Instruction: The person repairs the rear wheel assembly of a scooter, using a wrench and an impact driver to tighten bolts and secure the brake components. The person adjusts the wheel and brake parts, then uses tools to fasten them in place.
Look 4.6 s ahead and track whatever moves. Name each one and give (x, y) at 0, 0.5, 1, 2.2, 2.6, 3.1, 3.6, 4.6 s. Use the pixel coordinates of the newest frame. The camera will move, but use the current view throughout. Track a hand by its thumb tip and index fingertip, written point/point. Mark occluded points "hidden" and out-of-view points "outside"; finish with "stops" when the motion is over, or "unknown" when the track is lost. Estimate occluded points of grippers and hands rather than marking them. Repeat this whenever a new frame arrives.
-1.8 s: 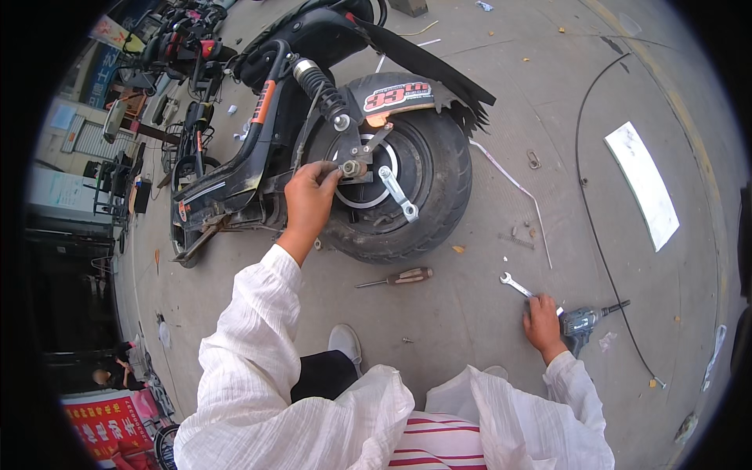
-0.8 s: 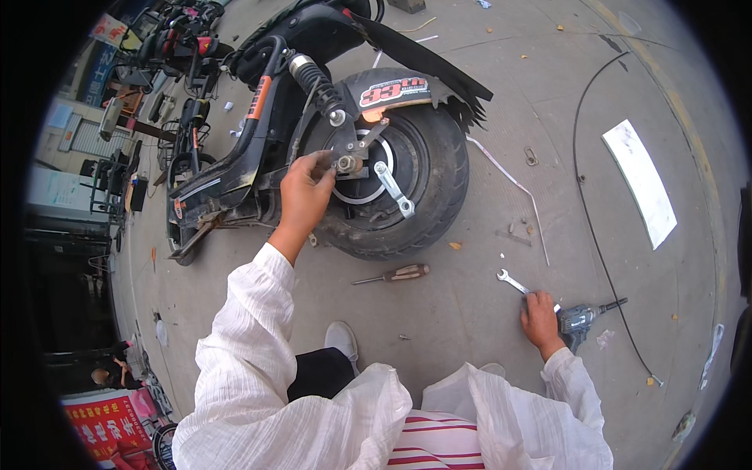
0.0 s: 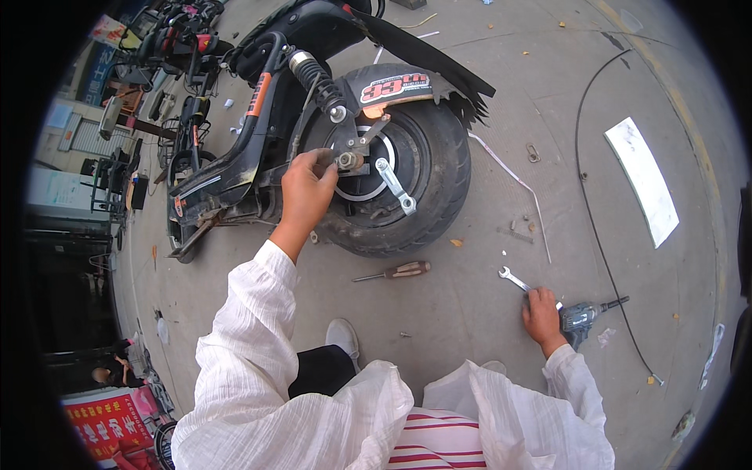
left hand: (332, 167)/(331, 160) (333, 166)/(330, 158) (332, 167)/(327, 161) (326, 164)/(324, 157) (328, 160)/(326, 153) (321, 168)/(325, 157) (308, 224)/(312, 212) (328, 201)/(331, 187)
right hand: (529, 307)/(531, 296) (528, 306)/(531, 296) (527, 305)/(529, 296) (529, 304)/(533, 293) (532, 303)/(536, 294) (560, 339)/(587, 330) (542, 311)/(551, 290) (404, 214)/(429, 187)

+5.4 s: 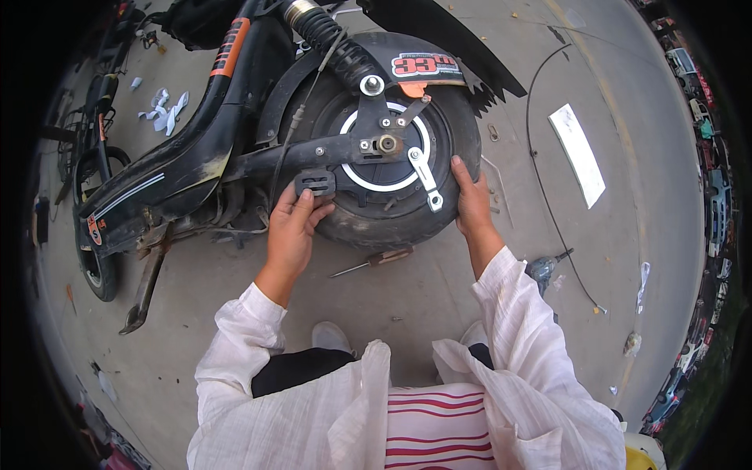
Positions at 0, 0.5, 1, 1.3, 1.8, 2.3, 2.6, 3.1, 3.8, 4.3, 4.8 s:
left hand: (306, 190)/(317, 177) (273, 170)/(295, 167) (275, 168)/(292, 165) (281, 168)/(299, 165) (299, 202)/(288, 183) (320, 196)/(318, 177) (322, 196)/(319, 181) (315, 200)/(315, 182) (309, 191)/(317, 181) (301, 188)/(310, 187) (301, 189)/(310, 186)
right hand: (456, 160)/(459, 161) (456, 153)/(455, 149) (455, 156)/(455, 151) (456, 156)/(457, 151) (457, 152)/(475, 146) (458, 151)/(476, 148) (457, 150)/(478, 146) (456, 150)/(477, 145) (456, 150)/(476, 145) (512, 241)/(506, 244) (455, 148)/(446, 145)

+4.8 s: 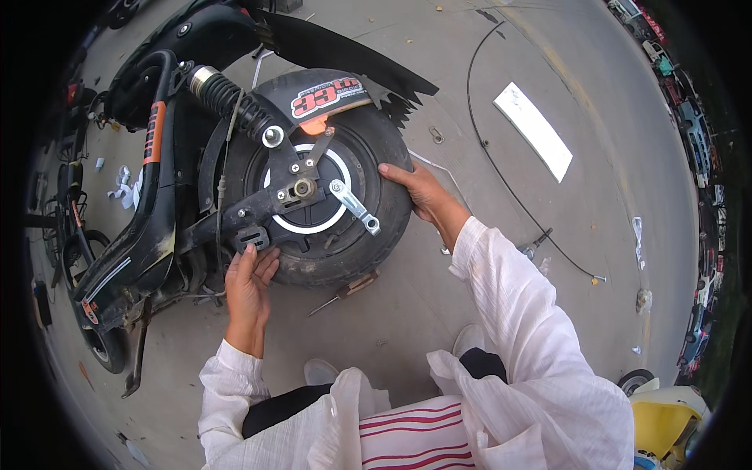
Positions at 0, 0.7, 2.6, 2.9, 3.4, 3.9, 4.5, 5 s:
left hand: (248, 244)/(258, 239) (251, 245)/(265, 241) (229, 259)/(250, 248) (230, 260)/(252, 250) (236, 249)/(258, 238) (229, 259)/(215, 252) (234, 258)/(219, 242) (245, 272)/(232, 258)
right hand: (384, 166)/(383, 164) (384, 146)/(409, 140) (459, 250)/(467, 229) (440, 235)/(443, 224) (447, 264)/(451, 256) (442, 279)/(448, 275) (438, 282)/(445, 277) (426, 268)/(430, 260)

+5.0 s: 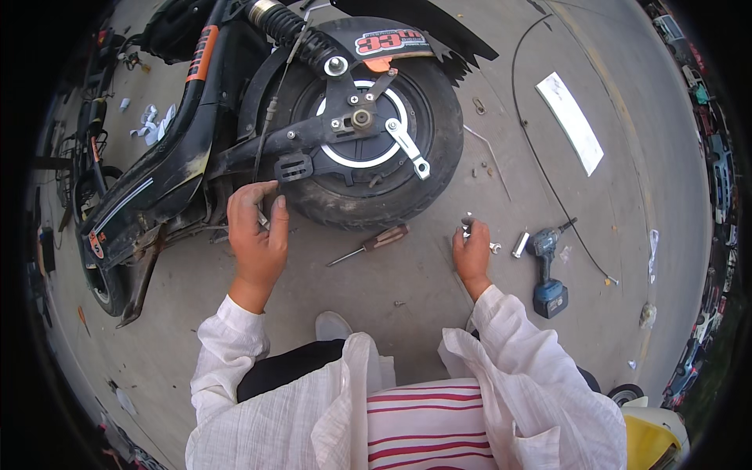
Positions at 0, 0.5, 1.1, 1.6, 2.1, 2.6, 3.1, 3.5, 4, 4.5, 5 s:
scooter rear wheel: (363, 127) (363, 127) (365, 127) (361, 127) (366, 128) (366, 128) (356, 131) (352, 129) stops
small metal bolt: (399, 303) (399, 303) (399, 303) (399, 303) (399, 303) (393, 290) (305, 172) (295, 172) stops
left hand: (282, 200)/(270, 183) (320, 205)/(318, 219) (314, 199)/(313, 202) (290, 180)/(297, 172) (284, 175)/(292, 165) (277, 174)/(290, 165) (287, 172)/(303, 163) stops
right hand: (458, 232)/(463, 225) (381, 188)/(382, 180) (374, 182)/(386, 181) (413, 199)/(425, 179) (465, 222)/(470, 216) (403, 299)/(398, 293) (317, 176)/(315, 162) (312, 172)/(308, 161) (309, 175)/(307, 165) (303, 175)/(304, 167) (305, 174)/(301, 169)

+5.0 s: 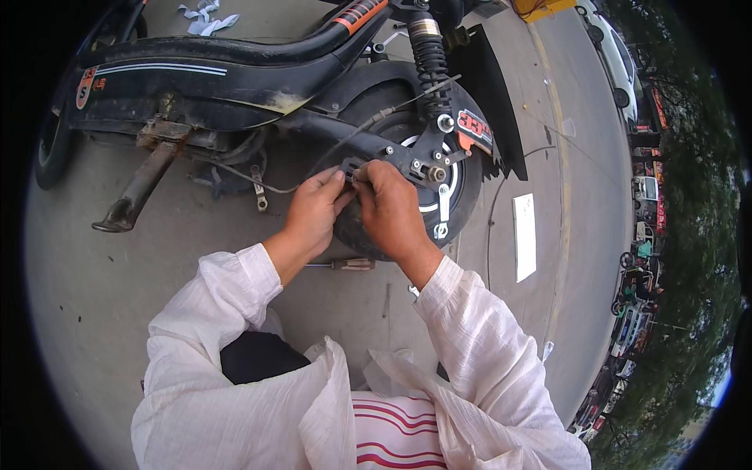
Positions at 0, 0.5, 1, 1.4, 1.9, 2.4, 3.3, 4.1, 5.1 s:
wooden-handled screwdriver: (342, 264) (342, 264) (342, 264) (342, 264) (342, 264) (338, 264) (499, 210) (439, 180) (413, 166)
left hand: (342, 170)/(360, 171) (339, 171)/(358, 169) (341, 173)/(359, 171) (342, 173)/(358, 172) (342, 172)/(356, 169) (346, 169)/(358, 167) (363, 185)/(364, 169) (363, 185)/(361, 175) (345, 186)/(337, 173)
right hand: (364, 184)/(366, 178) (369, 181)/(374, 176) (365, 184)/(364, 175) (361, 181)/(368, 179) (361, 186)/(367, 177) (352, 284)/(353, 272) (509, 236)/(527, 189) (459, 204)/(460, 165) (438, 187)/(435, 154)

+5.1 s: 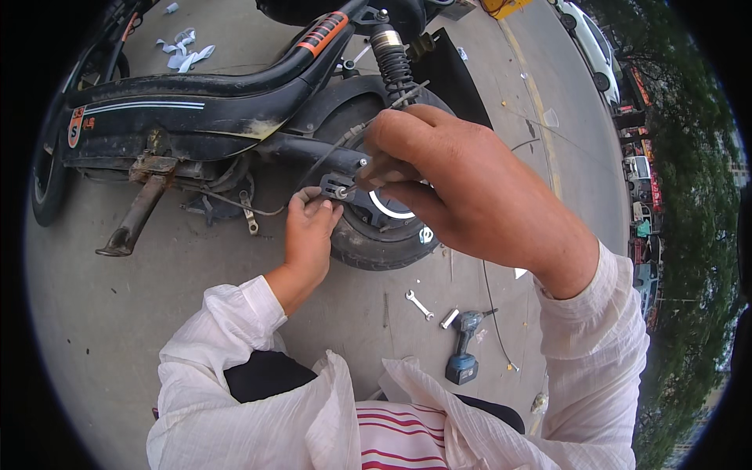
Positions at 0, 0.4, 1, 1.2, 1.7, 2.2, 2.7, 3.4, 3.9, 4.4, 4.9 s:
wooden-handled screwdriver: (376, 174) (367, 179) (380, 172) (384, 176) (367, 188) (379, 178) (379, 174) (389, 179) (362, 189) (380, 170) (353, 178)
left hand: (328, 202)/(320, 190) (326, 187)/(338, 181) (326, 187)/(337, 184) (327, 187)/(337, 184) (329, 183)/(340, 185) (330, 185)/(339, 184) (330, 186)/(338, 181) (320, 187)/(334, 183) (326, 187)/(337, 181) stops
right hand: (402, 190)/(392, 160) (390, 183)/(374, 157) (398, 186)/(401, 154) (389, 191)/(406, 160) (382, 195)/(394, 163) (380, 188)/(396, 156) (393, 191)/(398, 147) (404, 193)/(416, 159) (395, 200)/(388, 172) (395, 187)/(409, 172) (382, 179)/(391, 149)

